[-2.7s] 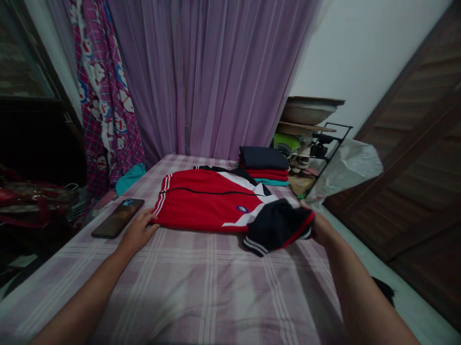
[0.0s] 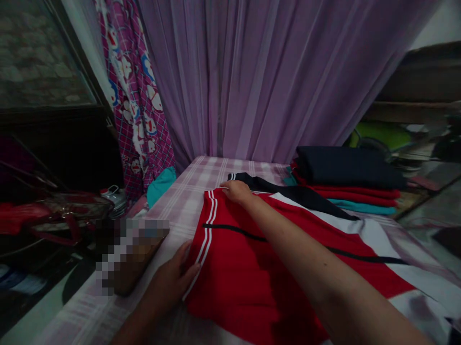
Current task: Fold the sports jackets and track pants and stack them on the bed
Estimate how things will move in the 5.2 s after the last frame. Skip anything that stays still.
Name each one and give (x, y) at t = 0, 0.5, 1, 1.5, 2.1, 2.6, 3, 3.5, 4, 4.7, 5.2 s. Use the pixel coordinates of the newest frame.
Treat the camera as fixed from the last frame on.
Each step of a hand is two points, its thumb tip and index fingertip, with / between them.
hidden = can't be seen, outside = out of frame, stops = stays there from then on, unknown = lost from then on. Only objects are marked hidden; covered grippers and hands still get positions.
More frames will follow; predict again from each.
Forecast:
red, white and navy sports jacket: (292, 264) (288, 239) (271, 253) (265, 248) (261, 259) (269, 259) (279, 266) (296, 288) (282, 256) (283, 263) (290, 280)
left hand: (197, 264)/(194, 245) (178, 267)/(177, 259) (183, 263)/(185, 251) (180, 265)/(187, 255) (185, 259)/(185, 245) (183, 260)/(189, 245) (211, 289)/(213, 260) (211, 292)/(210, 259) (218, 311)/(213, 260) (203, 301)/(203, 280) (200, 324)/(199, 284)
right hand: (224, 190)/(221, 187) (209, 187)/(211, 186) (260, 185)/(263, 180) (273, 170)/(277, 159) (254, 221)/(254, 208) (324, 258)/(319, 240) (389, 289)/(374, 269) outside outside outside outside

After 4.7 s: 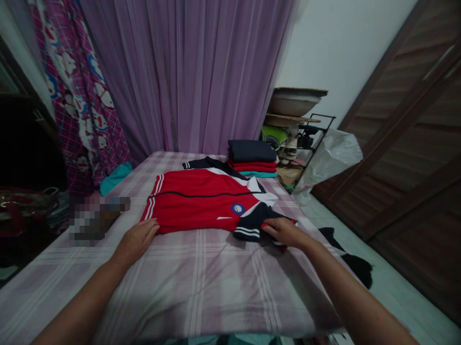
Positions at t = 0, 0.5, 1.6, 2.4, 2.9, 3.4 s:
left hand: (158, 227)/(159, 226) (156, 242)/(156, 229) (145, 249)/(153, 242) (185, 221)/(180, 207) (190, 231)/(195, 223) (183, 258)/(188, 243)
right hand: (259, 229)/(259, 234) (286, 163)/(285, 162) (273, 220)/(276, 220) (254, 207)/(260, 203) (242, 207)/(244, 199) (234, 239)/(234, 242)

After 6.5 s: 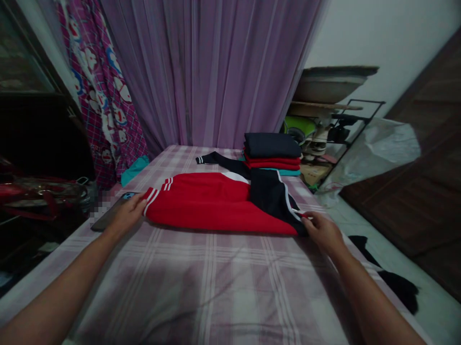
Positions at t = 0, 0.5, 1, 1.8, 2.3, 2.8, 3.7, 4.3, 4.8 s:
red, white and navy sports jacket: (225, 201) (224, 206) (226, 206) (222, 212) (223, 210) (223, 210) (227, 210) stops
right hand: (304, 218)/(302, 216) (308, 232)/(305, 223) (310, 220)/(308, 215) (270, 228)/(271, 215) (286, 189)/(292, 191) (260, 182)/(258, 181) (290, 244)/(278, 231) (297, 234)/(286, 228) (304, 228)/(295, 224)

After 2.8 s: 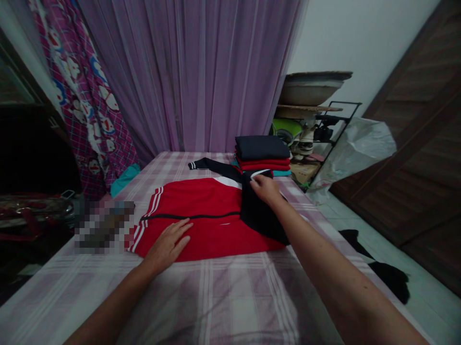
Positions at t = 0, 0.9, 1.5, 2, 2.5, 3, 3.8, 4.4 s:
left hand: (186, 236)/(191, 224) (181, 205)/(179, 193) (146, 204)/(129, 186) (147, 211)/(149, 202) (146, 233)/(144, 228) (186, 233)/(184, 218) (186, 231)/(187, 217) (165, 224)/(168, 213)
right hand: (251, 185)/(249, 184) (284, 245)/(272, 232) (290, 234)/(280, 229) (296, 227)/(287, 224) (285, 225)/(276, 217) (222, 229)/(221, 215) (233, 235)/(231, 219) (238, 234)/(236, 219)

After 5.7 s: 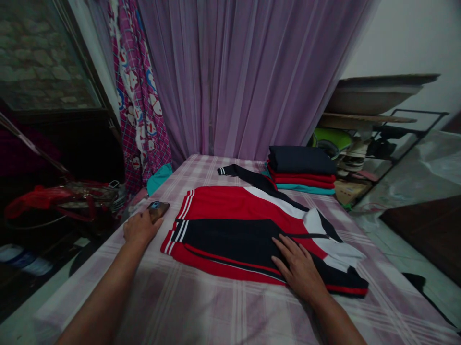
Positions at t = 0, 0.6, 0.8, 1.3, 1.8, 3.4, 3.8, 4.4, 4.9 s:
left hand: (162, 217)/(148, 213) (145, 204)/(162, 204) (144, 209)/(168, 207) (147, 204)/(158, 206) (158, 216)/(146, 212) (196, 186)/(190, 187) (197, 189)/(193, 184) (189, 188)/(184, 196) (202, 201)/(201, 193)
right hand: (273, 256)/(270, 239) (274, 255)/(270, 238) (274, 255)/(270, 238) (273, 256)/(270, 238) (274, 255)/(271, 238) (274, 186)/(273, 183) (247, 194)/(248, 187) (249, 193)/(250, 188) (274, 200)/(275, 195)

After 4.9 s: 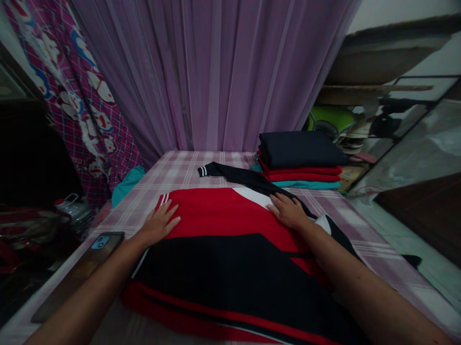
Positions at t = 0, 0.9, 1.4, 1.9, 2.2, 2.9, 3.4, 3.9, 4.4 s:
red, white and navy sports jacket: (238, 249) (233, 244) (241, 256) (242, 262) (238, 263) (234, 266) (239, 275) (242, 267) (244, 265)
left hand: (176, 218)/(176, 206) (180, 221)/(178, 206) (171, 202)/(172, 186) (174, 201)/(182, 190) (172, 198)/(176, 196) (174, 234)/(186, 226) (254, 274)/(267, 274) (185, 278)/(192, 285) (197, 258)/(198, 253)
right hand: (270, 205)/(269, 196) (248, 161)/(247, 164) (309, 170)/(305, 171) (347, 235)/(325, 226) (356, 242)/(334, 234) outside/(304, 341) outside/(298, 325) (326, 264)/(309, 253) (323, 253)/(313, 248)

